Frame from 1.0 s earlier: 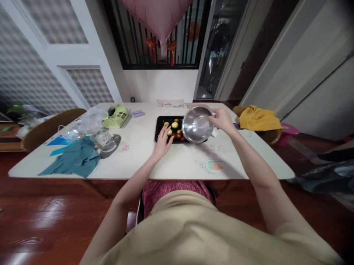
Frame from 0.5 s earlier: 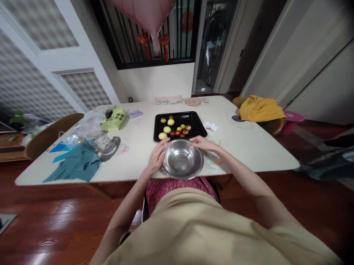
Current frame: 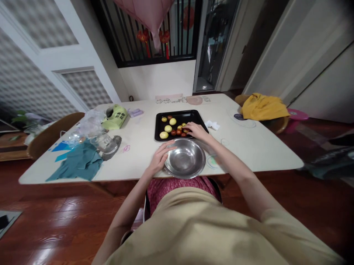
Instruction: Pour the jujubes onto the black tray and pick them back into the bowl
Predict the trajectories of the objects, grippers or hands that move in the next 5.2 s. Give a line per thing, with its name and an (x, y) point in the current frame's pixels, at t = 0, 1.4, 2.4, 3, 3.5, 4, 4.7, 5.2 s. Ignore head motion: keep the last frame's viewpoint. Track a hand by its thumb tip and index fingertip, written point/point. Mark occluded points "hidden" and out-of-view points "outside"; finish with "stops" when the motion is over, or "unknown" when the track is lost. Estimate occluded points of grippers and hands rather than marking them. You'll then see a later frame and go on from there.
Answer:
yellow brown-speckled jujube: (186, 130) (183, 155) stops
yellow-green jujube: (164, 119) (164, 119) (164, 119) (177, 155) (177, 156) (178, 161) stops
left hand: (167, 155)/(177, 148) (166, 153)/(176, 150) (164, 121)/(166, 118) (176, 159)/(178, 155) (175, 159)/(177, 155) (169, 158)/(175, 154) (170, 157)/(177, 157) (170, 157)/(177, 157)
right hand: (186, 132)/(182, 129) (192, 155)/(188, 154) (197, 158)/(190, 162) (198, 157)/(191, 162) (199, 157)/(192, 162) (198, 157)/(191, 162) (201, 143)/(195, 147) (190, 126)/(189, 126)

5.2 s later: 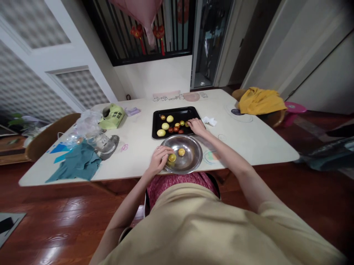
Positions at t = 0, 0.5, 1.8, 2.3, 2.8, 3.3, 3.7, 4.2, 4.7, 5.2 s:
yellow brown-patched jujube: (188, 124) (188, 125) (185, 155) (179, 162) stops
red and yellow mottled jujube: (163, 117) (163, 117) (163, 117) (163, 117) (163, 117) (164, 116) (162, 118) (171, 135) (173, 148) (174, 150)
left hand: (168, 155)/(175, 154) (168, 155)/(175, 154) (168, 154)/(175, 155) (168, 155)/(175, 155) (156, 130)/(160, 127) (163, 119)/(168, 115) (161, 120)/(164, 119) (175, 139)/(173, 133) (174, 152)/(177, 147) (175, 151)/(178, 149)
right hand: (188, 123)/(187, 123) (187, 129)/(185, 124) (187, 157)/(181, 155) (193, 152)/(188, 157) (195, 151)/(189, 158) stops

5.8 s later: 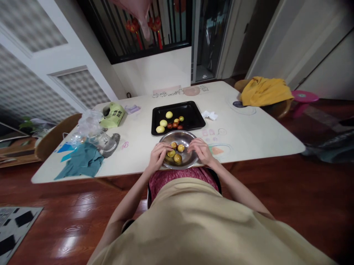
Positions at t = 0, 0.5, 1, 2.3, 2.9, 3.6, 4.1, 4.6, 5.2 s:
dark red jujube: (180, 127) (180, 127) (183, 123) (186, 150) (186, 153) stops
dark red jujube: (170, 126) (170, 126) (170, 126) (170, 126) (170, 126) (168, 124) (172, 142) (176, 149) (180, 150)
left hand: (166, 150)/(173, 152) (165, 150)/(173, 152) (165, 150)/(173, 153) (165, 150)/(173, 153) (168, 129)/(170, 123) (169, 129)/(170, 124) (173, 147)/(175, 139) (176, 154)/(181, 146) (178, 152)/(181, 148)
right hand: (195, 146)/(189, 154) (188, 124)/(189, 129) (179, 128)/(180, 127) (185, 154)/(185, 153) (193, 149)/(191, 153) stops

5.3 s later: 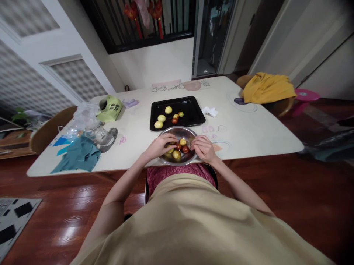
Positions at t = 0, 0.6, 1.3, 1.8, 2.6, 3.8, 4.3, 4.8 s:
reddish-brown jujube: (175, 121) (175, 121) (176, 120) (178, 137) (179, 140) stops
small yellow jujube: (176, 116) (176, 116) (176, 116) (176, 116) (176, 116) (177, 116) (176, 119) (176, 144)
left hand: (176, 147)/(179, 143) (165, 147)/(173, 144) (164, 146)/(174, 145) (164, 147)/(173, 145) (164, 147)/(173, 146) (178, 119)/(179, 115) (178, 123)/(180, 119) (179, 148)/(182, 142)
right hand: (193, 146)/(190, 152) (192, 124)/(189, 129) (178, 122)/(174, 121) (178, 140)/(175, 137) (186, 140)/(184, 143) (191, 143)/(185, 152) stops

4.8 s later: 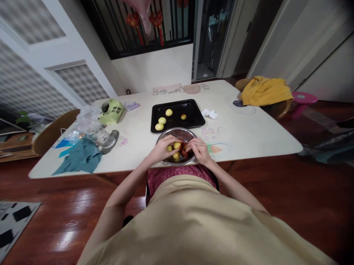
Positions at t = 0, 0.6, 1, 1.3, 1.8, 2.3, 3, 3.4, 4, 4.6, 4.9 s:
small yellow jujube: (177, 146) (174, 154) (174, 155) (176, 153) stops
small green jujube: (183, 116) (183, 116) (183, 116) (183, 116) (171, 117) (175, 118) (167, 151) (168, 154) stops
left hand: (179, 150)/(182, 143) (184, 159)/(185, 156) (177, 150)/(179, 149) (165, 144)/(169, 145) (164, 144)/(171, 146) (163, 145)/(172, 146) (158, 144)/(165, 147) stops
right hand: (192, 145)/(186, 153) (192, 144)/(186, 153) (192, 144)/(186, 153) (188, 135)/(185, 143) (173, 121)/(170, 117) (177, 121)/(174, 118) (170, 154)/(166, 152) (172, 156)/(166, 155) (173, 160)/(166, 157) (187, 145)/(182, 146) (193, 139)/(186, 142)

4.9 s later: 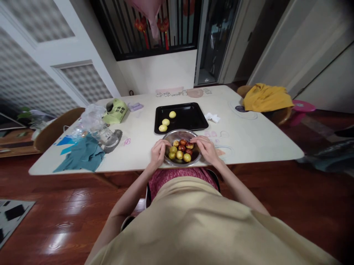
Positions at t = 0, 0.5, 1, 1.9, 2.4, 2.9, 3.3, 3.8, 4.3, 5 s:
large pale yellow fruit: (163, 128) (162, 128) (161, 126) (187, 145) stops
large pale yellow fruit: (166, 122) (166, 122) (166, 122) (166, 122) (166, 122) (165, 122) (167, 121) (173, 136) (175, 147) (175, 147)
left hand: (163, 144)/(170, 147) (165, 128)/(161, 124) (165, 126)/(160, 121) (190, 151)/(190, 141) (180, 139)/(180, 133) (165, 124)/(164, 119) (171, 125)/(169, 120) (180, 141)/(177, 131) (182, 153)/(180, 144) (168, 145)/(174, 143)
right hand: (197, 141)/(189, 145) (200, 140)/(190, 147) (200, 141)/(190, 147) (201, 141)/(192, 144) (197, 144)/(188, 141) (198, 143)/(188, 142) (198, 143)/(188, 142) (198, 143)/(188, 143) (198, 143)/(188, 143) (197, 136)/(190, 137)

